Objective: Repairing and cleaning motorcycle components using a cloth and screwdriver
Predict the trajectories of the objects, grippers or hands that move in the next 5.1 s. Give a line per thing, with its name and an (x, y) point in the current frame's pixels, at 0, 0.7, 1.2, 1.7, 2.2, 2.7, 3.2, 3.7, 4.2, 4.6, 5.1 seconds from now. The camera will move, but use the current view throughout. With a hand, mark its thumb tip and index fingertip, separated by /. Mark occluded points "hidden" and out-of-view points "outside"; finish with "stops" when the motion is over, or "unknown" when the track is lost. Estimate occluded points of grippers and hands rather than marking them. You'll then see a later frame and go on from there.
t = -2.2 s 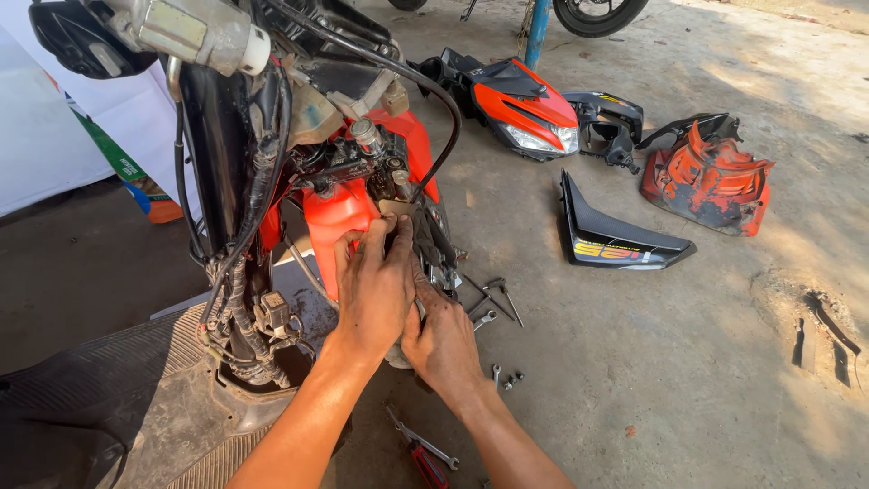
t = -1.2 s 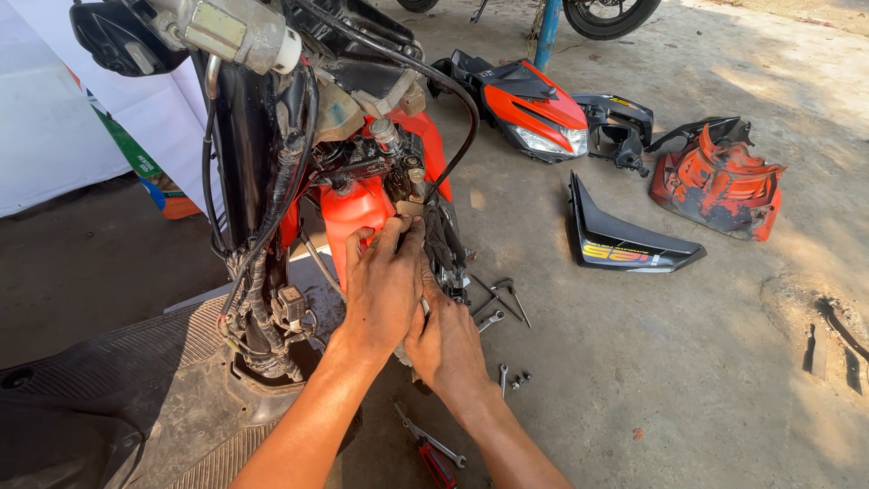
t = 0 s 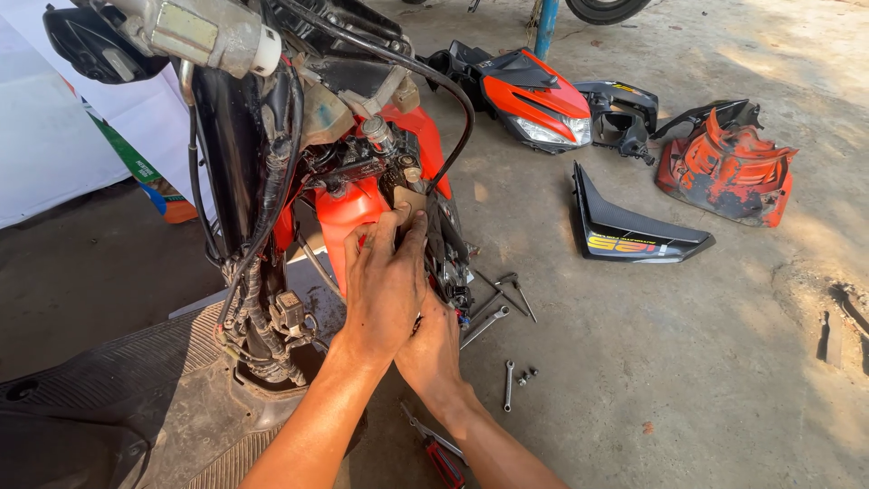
brown cleaning cloth: (410, 212) (414, 220) (415, 214) (416, 212) (420, 213) (426, 221) (427, 220) (429, 226) (435, 242) (432, 235) (426, 222)
left hand: (424, 237)/(428, 214) (426, 240)/(415, 208) (413, 232)/(402, 183) (412, 230)/(404, 183) (409, 226)/(394, 176) (416, 241)/(405, 195) (416, 239)/(402, 191) (414, 235)/(403, 194) (416, 244)/(425, 209) (420, 241)/(412, 212) (412, 230)/(405, 197)
right hand: (386, 305)/(393, 298) (414, 300)/(405, 297) (418, 291)/(415, 233) (410, 286)/(401, 245) (419, 276)/(402, 247) (410, 305)/(408, 260) (414, 306)/(411, 261) (412, 314)/(405, 272) (399, 315)/(397, 288) (411, 309)/(410, 265) (409, 307)/(410, 253)

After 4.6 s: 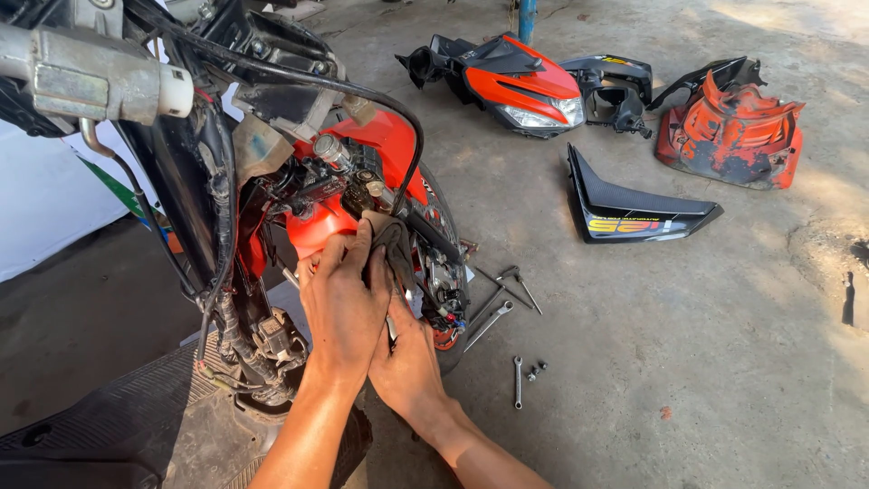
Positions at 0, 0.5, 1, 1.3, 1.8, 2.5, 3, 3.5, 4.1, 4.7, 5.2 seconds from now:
brown cleaning cloth: (391, 247) (383, 235) (382, 232) (382, 232) (387, 224) (391, 239) (404, 251) (398, 226) (343, 224) (332, 234) (354, 221)
screwdriver with grey and amber handle: (391, 327) (387, 322) (389, 323) (391, 322) (397, 313) (405, 299) (421, 280) (420, 282) (374, 276) (334, 297) hidden
left hand: (380, 255)/(369, 226) (369, 246)/(358, 213) (368, 240)/(362, 207) (369, 237)/(361, 207) (370, 233)/(358, 206) (367, 222)/(372, 178) (398, 233)/(391, 239) (397, 234)/(387, 205) (344, 231)/(318, 208) (328, 246)/(298, 277) (315, 245)/(311, 178)
right hand: (377, 324)/(373, 280) (373, 322)/(371, 268) (373, 319)/(371, 272) (376, 318)/(374, 260) (378, 320)/(390, 248) (404, 351)/(405, 255) (426, 289)/(422, 249) (416, 301)/(460, 241) (356, 300)/(358, 254) (312, 311)/(321, 269) (301, 329)/(328, 286)

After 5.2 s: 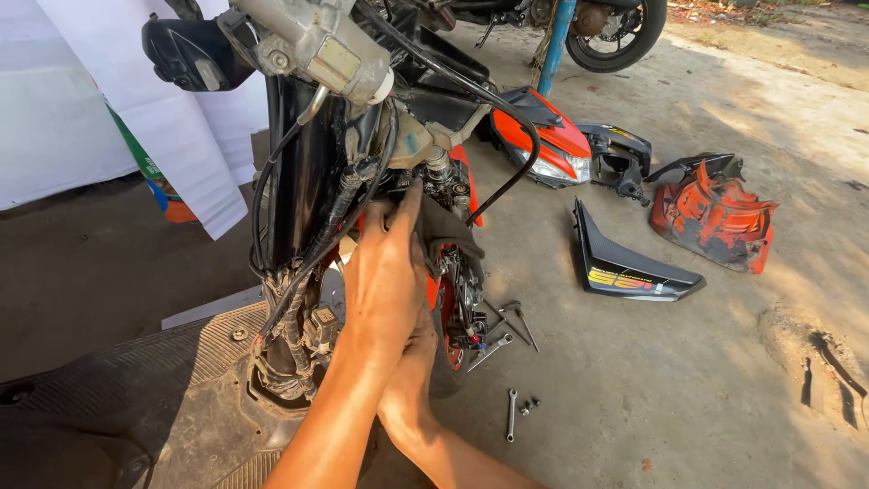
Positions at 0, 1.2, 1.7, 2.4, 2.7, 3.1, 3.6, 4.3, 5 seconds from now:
brown cleaning cloth: (440, 228) (432, 234) (432, 231) (431, 235) (427, 242) (431, 237) (427, 228) (433, 229) (442, 247)
left hand: (403, 244)/(416, 181) (424, 246)/(412, 233) (415, 238)/(405, 227) (416, 236)/(408, 227) (416, 243)/(416, 229) (416, 231)/(415, 220) (415, 228)/(413, 217) (415, 220)/(409, 209) (433, 249)/(416, 216)
right hand: (364, 324)/(391, 286) (383, 327)/(401, 295) (389, 325)/(398, 307) (376, 328)/(395, 301) (362, 316)/(381, 294) (359, 323)/(382, 298) (360, 321)/(379, 296) (368, 315)/(385, 298) (428, 329)/(427, 313)

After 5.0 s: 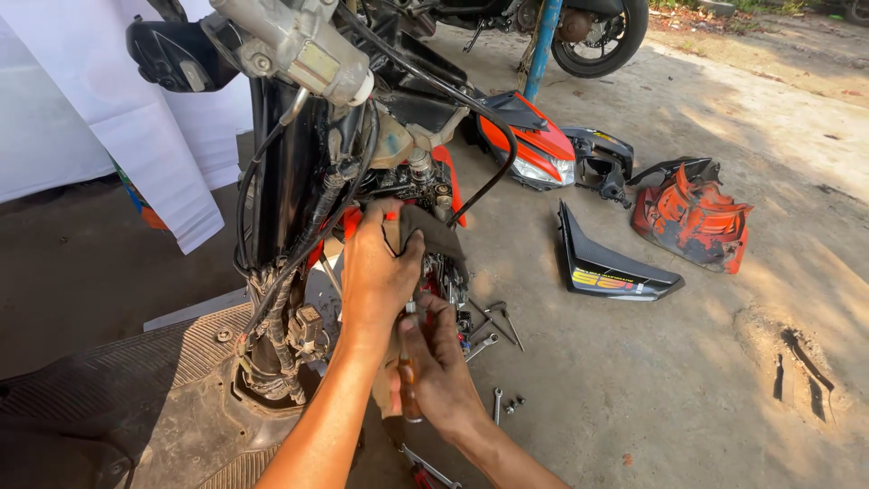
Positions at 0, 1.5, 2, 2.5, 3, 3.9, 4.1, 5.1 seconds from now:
brown cleaning cloth: (424, 239) (382, 234) (375, 231) (375, 250) (368, 248) (372, 241) (393, 228) (382, 243)
screwdriver with grey and amber handle: (410, 312) hidden hidden hidden hidden hidden hidden (404, 266)
left hand: (414, 241)/(398, 208) (372, 255)/(351, 225) (355, 257)/(360, 215) (356, 274)/(360, 238) (356, 277)/(369, 240) (351, 264)/(368, 231) (375, 241)/(368, 205) (374, 254)/(335, 234)
right hand: (409, 320)/(409, 305) (401, 349)/(397, 276) (378, 346)/(371, 279) (347, 367)/(369, 286) (334, 349)/(353, 305) (359, 342)/(393, 281) (358, 336)/(384, 290) (417, 294)/(389, 250)

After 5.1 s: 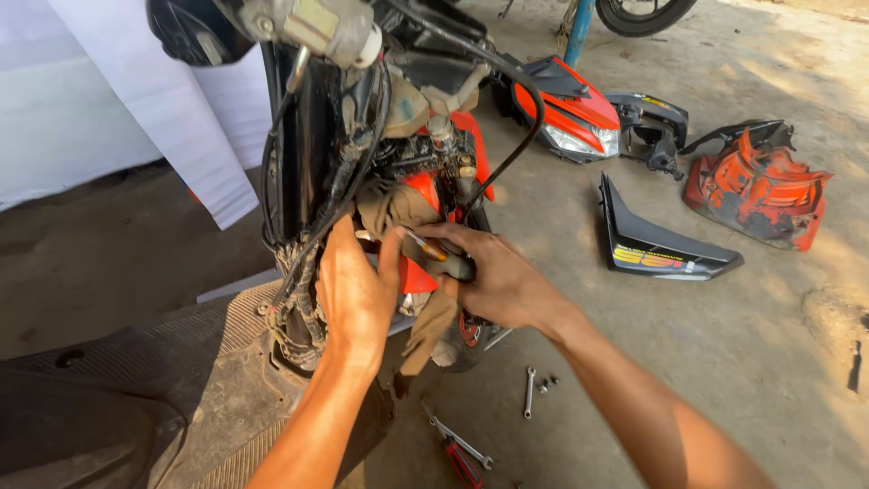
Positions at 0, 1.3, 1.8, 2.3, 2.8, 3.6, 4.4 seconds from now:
brown cleaning cloth: (407, 224) (429, 247) (434, 246) (427, 263) (423, 227) (417, 219) (403, 206)
screwdriver with grey and amber handle: (429, 249) (461, 269) (461, 278) (466, 279) (463, 286) (440, 301) (436, 287)
left hand: (399, 236)/(360, 216) (393, 202)/(370, 173) (416, 196)/(442, 214) (379, 198)/(403, 215) (418, 229)/(408, 214) (436, 228)/(425, 198) (412, 210)/(409, 193)
right hand: (444, 278)/(414, 232) (461, 285)/(450, 232) (450, 295)/(458, 274) (455, 311)/(463, 247) (466, 324)/(468, 276) (429, 328)/(444, 282) (431, 315)/(431, 275)

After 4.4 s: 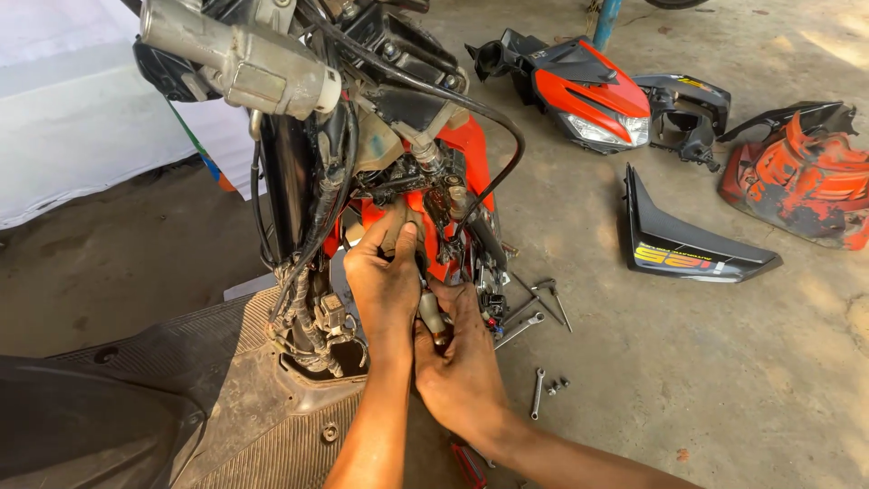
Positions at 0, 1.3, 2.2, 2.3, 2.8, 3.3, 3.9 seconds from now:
brown cleaning cloth: (399, 228) (386, 231) (373, 246) (370, 243) (365, 249) (361, 255) (373, 262)
screwdriver with grey and amber handle: (429, 307) (429, 288) (391, 276) (387, 278) (386, 286) (380, 301) (400, 305)
left hand: (409, 231)/(408, 213) (397, 230)/(400, 228) (371, 249)/(383, 240) (372, 253)/(373, 235) (379, 268)/(353, 246) (363, 269)/(366, 271) (360, 280)/(365, 264)
right hand: (423, 334)/(424, 295) (432, 318)/(424, 275) (389, 291)/(392, 280) (386, 296)/(390, 286) (389, 300)/(388, 289) (363, 333)/(375, 308) (395, 325)/(403, 305)

